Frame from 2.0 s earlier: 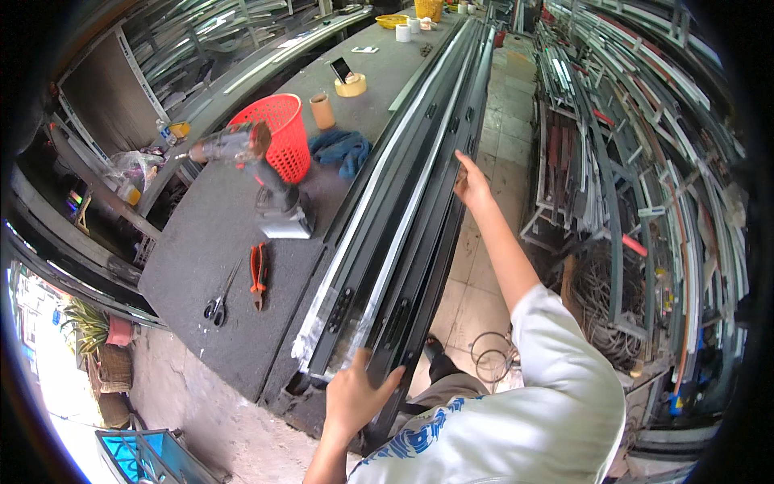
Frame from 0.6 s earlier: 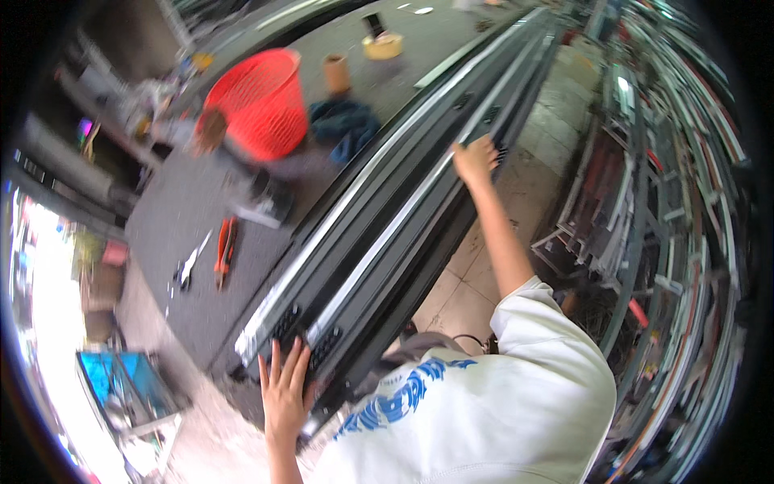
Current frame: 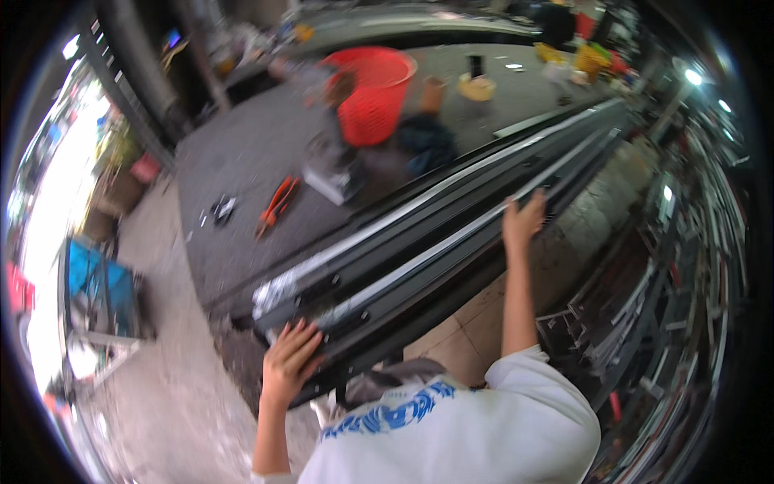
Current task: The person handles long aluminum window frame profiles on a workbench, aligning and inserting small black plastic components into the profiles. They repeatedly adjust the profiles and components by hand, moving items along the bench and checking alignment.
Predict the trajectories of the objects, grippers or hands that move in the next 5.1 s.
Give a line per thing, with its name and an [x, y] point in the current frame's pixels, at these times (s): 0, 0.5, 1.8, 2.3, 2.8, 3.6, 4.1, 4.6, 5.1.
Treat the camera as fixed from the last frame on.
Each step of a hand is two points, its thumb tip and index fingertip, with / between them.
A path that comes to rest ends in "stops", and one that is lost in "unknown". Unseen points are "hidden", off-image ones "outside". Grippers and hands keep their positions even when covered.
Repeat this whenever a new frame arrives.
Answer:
long dark grey aluminum profile with black fittings: [433, 208] [433, 208] [468, 212] stops
long dark grey aluminum profile with black fittings: [453, 244] [474, 237] [478, 226] stops
long dark grey aluminum profile with black fittings: [463, 269] [463, 269] [463, 269] [463, 269] [463, 269] [479, 276] [495, 263] [484, 220] [478, 232]
left hand: [320, 358]/[319, 335] [289, 324]/[297, 292] [300, 334]/[313, 310] [299, 334]/[312, 310] [305, 349]/[313, 313] [321, 394]/[336, 381] [331, 394]/[337, 370] [296, 355]/[300, 317] [348, 303]/[345, 267]
right hand: [508, 196]/[541, 188] [473, 220]/[510, 214] [515, 179]/[524, 160] [514, 179]/[522, 163] [539, 201]/[556, 203] [533, 214]/[540, 224] [548, 211]/[543, 220] [542, 151]/[546, 161] [532, 153]/[539, 163]

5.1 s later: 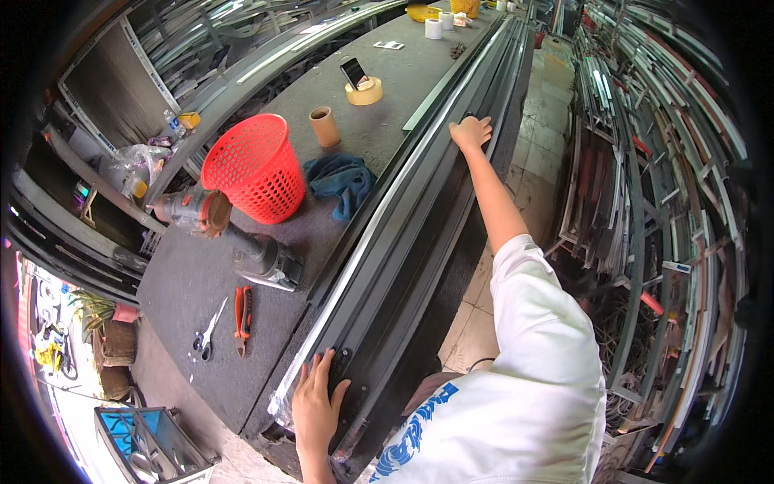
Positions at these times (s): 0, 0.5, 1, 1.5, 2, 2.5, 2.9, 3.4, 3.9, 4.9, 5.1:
long dark grey aluminum profile with black fittings: [437, 231] [436, 238] [428, 249] [439, 245] [435, 246] [438, 243] [438, 237] [439, 237] [434, 255] stops
left hand: [346, 380]/[326, 351] [333, 381]/[325, 354] [313, 400]/[313, 382] [318, 402]/[317, 386] [303, 402]/[317, 384] [301, 409]/[307, 412] [365, 430]/[352, 391] [362, 413]/[363, 384] [357, 417]/[360, 387] [357, 421]/[353, 392] [356, 420]/[353, 392]
right hand: [449, 125]/[461, 130] [450, 138]/[476, 123] [447, 138]/[470, 124] [451, 174]/[459, 158] [448, 174]/[457, 152] [444, 174]/[485, 161] [444, 176]/[474, 158] [447, 173]/[471, 155] [456, 266]/[475, 246] [445, 302]/[451, 277] [446, 302]/[452, 278]

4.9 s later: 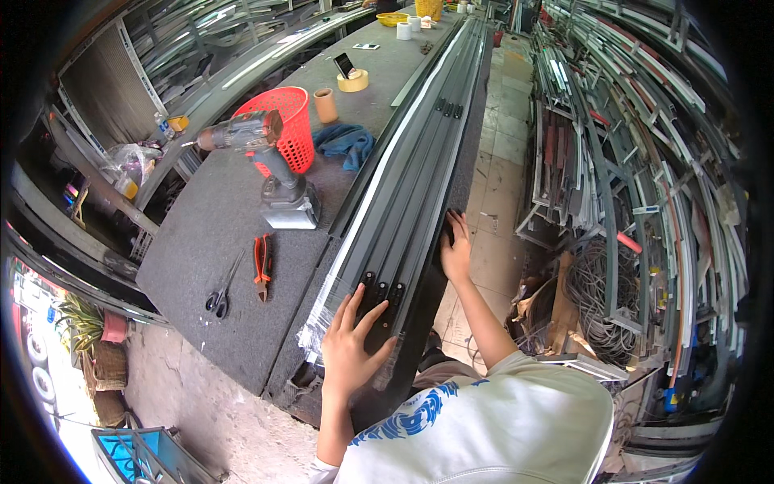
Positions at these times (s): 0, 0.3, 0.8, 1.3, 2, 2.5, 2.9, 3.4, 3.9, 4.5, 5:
left hand: [391, 340]/[385, 304] [390, 340]/[385, 304] [390, 339]/[385, 305] [392, 339]/[385, 304] [392, 340]/[385, 306] [394, 339]/[386, 304] [395, 339]/[387, 304] [395, 340]/[386, 305] [392, 340]/[382, 301] [385, 346]/[354, 298] [375, 312]/[343, 285]
right hand: [446, 237]/[448, 214] [447, 236]/[449, 214] [446, 235]/[449, 213] [446, 235]/[449, 214] [444, 236]/[449, 213] [428, 213]/[460, 170] [419, 215]/[446, 176] [415, 219]/[442, 184] [418, 231]/[405, 209] [407, 323]/[362, 307] [484, 108]/[467, 110]

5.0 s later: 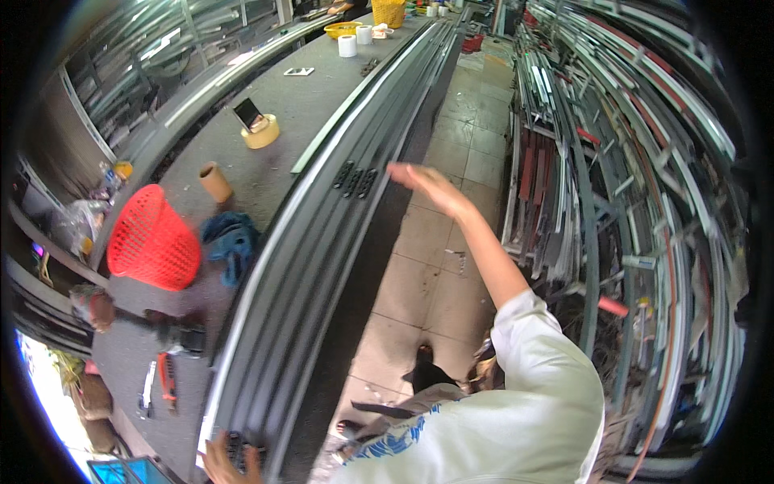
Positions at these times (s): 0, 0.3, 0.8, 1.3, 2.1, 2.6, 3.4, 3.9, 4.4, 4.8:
left hand: [256, 452]/[222, 428] [339, 313]/[325, 294] [405, 126]/[390, 116] [418, 83]/[410, 79] [387, 87]/[384, 90] stops
right hand: [410, 170]/[390, 170] [418, 102]/[415, 90] [395, 90]/[388, 84] [390, 105]/[380, 94] [393, 94]/[388, 90] stops

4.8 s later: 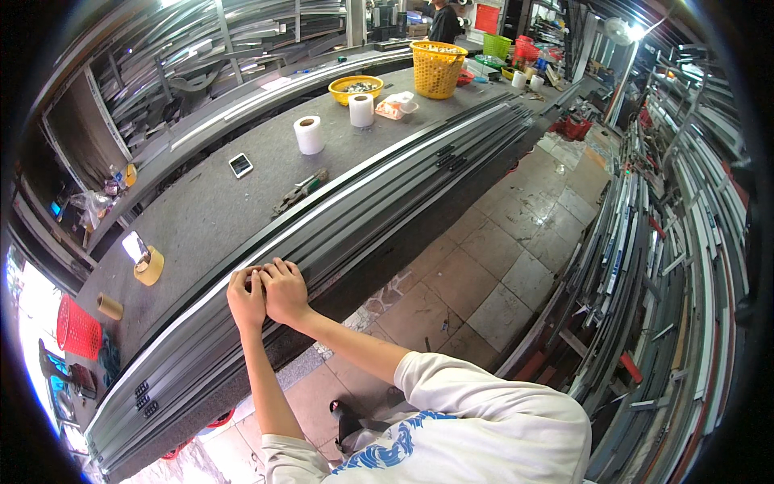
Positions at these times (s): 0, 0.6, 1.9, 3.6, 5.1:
long dark grey aluminum profile with black fittings: [317, 255] [317, 255] [317, 255] [317, 255] [295, 258]
left hand: [253, 272]/[257, 270] [252, 272]/[257, 269] [357, 411]/[355, 410] [345, 434]/[340, 432] [140, 392]/[134, 409]
right hand: [260, 285]/[262, 273] [260, 285]/[260, 274] [384, 380]/[381, 372] [347, 300]/[335, 288] [414, 179]/[437, 170]

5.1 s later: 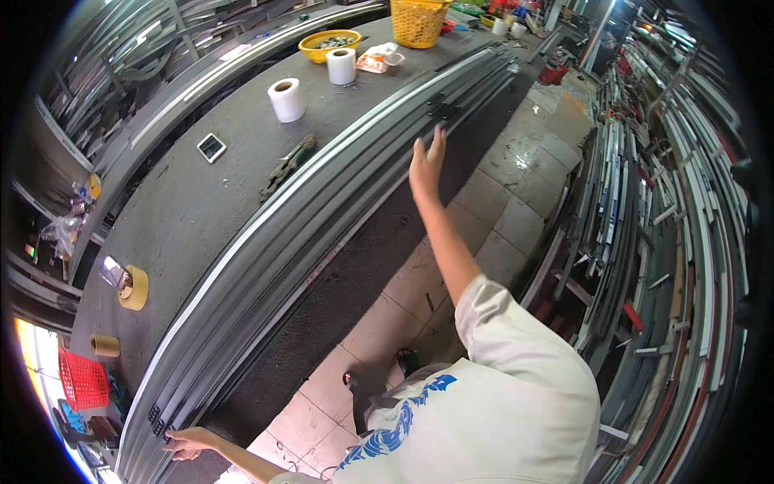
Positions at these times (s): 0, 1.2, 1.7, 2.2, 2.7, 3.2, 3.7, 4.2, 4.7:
long dark grey aluminum profile with black fittings: [272, 224] [272, 224] [256, 237] [282, 207] [289, 208] stops
long dark grey aluminum profile with black fittings: [296, 246] [319, 219] [275, 255] [298, 228] [300, 227] [302, 229] [302, 228] [255, 298] [255, 298]
left hand: [162, 428]/[162, 447] [250, 326]/[234, 296] [216, 301]/[212, 292] [194, 311]/[196, 308] [223, 311]/[209, 299] [219, 309]/[210, 300] [219, 309]/[210, 300] [228, 302]/[216, 293] [206, 267]/[207, 255]
right hand: [417, 138]/[440, 126] [419, 140]/[422, 128] [424, 143]/[422, 123] [419, 141]/[423, 123] [424, 126]/[436, 128] [419, 128]/[423, 137] [422, 126]/[423, 136] [261, 286]/[243, 214] [230, 232]/[231, 257]

